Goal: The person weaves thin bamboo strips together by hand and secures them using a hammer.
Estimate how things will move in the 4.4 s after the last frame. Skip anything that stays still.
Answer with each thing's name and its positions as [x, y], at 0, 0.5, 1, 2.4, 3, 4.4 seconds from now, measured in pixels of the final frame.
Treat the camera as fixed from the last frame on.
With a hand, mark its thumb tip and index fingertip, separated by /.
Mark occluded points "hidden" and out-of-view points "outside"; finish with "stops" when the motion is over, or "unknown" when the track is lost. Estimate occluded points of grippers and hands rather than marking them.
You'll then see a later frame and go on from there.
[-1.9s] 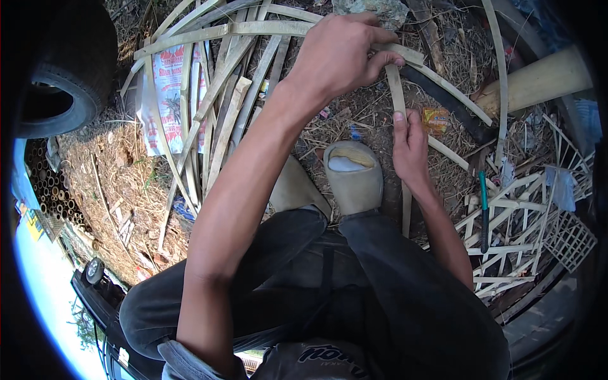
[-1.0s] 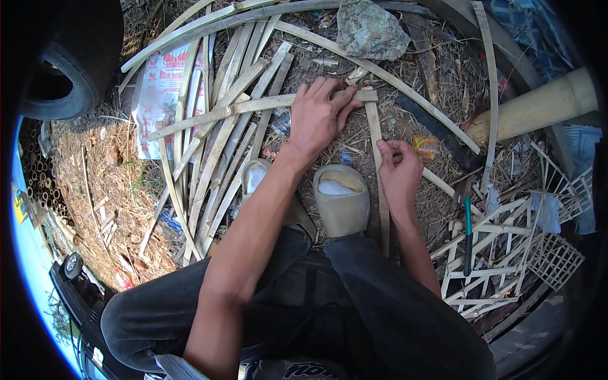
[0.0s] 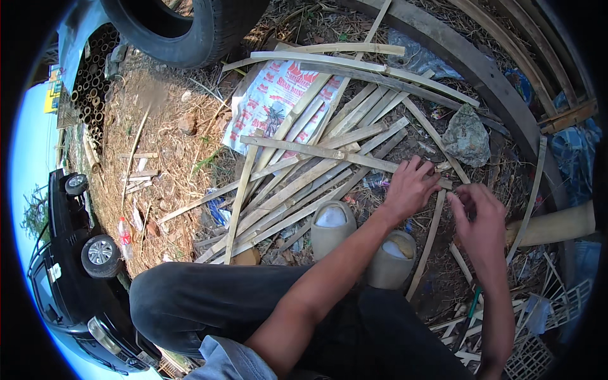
bamboo strip with attached side piece: [347, 157] [354, 162] [371, 162] stops
right hand: [452, 199]/[461, 196] [268, 112]/[269, 112] [266, 120]/[272, 112] [449, 185]/[450, 181] [447, 187]/[450, 182] [472, 285]/[484, 286]

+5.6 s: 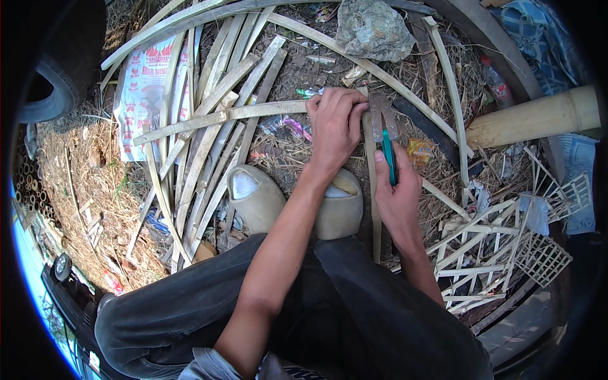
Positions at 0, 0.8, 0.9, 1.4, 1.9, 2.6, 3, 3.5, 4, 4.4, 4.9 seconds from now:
bamboo strip with attached side piece: [252, 111] [248, 110] [248, 110] [247, 111] [254, 112] [251, 109] [251, 110] [253, 110] [255, 106] [258, 106] [271, 107]
claw hammer with green and black handle: [389, 157] [399, 168] [396, 165] [396, 162] [402, 171] [400, 165] [409, 176] [406, 168] [401, 174] [400, 179] [410, 185]
right hand: [380, 155]/[386, 141] [394, 165]/[392, 161] [390, 162]/[393, 160] [387, 162]/[396, 153] [382, 168]/[395, 157] [389, 156]/[396, 159] [394, 159]/[399, 160] [381, 161]/[394, 159] [366, 168]/[384, 167] [368, 171]/[383, 174] [378, 174]/[390, 181]

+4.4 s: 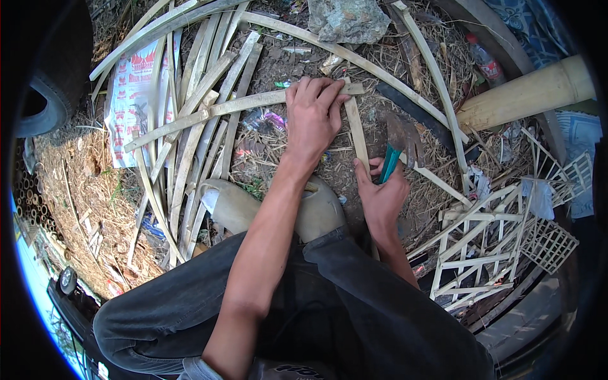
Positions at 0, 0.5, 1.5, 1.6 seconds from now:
bamboo strip with attached side piece: [241, 104] [254, 103] stops
claw hammer with green and black handle: [389, 166] [399, 172] [404, 166] [404, 166]
left hand: [341, 97]/[343, 83] [352, 100]/[356, 86] [357, 108]/[358, 93] [357, 110]/[359, 95]
right hand: [359, 163]/[376, 166] [370, 165]/[384, 173] [376, 159]/[381, 164] [376, 158]/[381, 163]

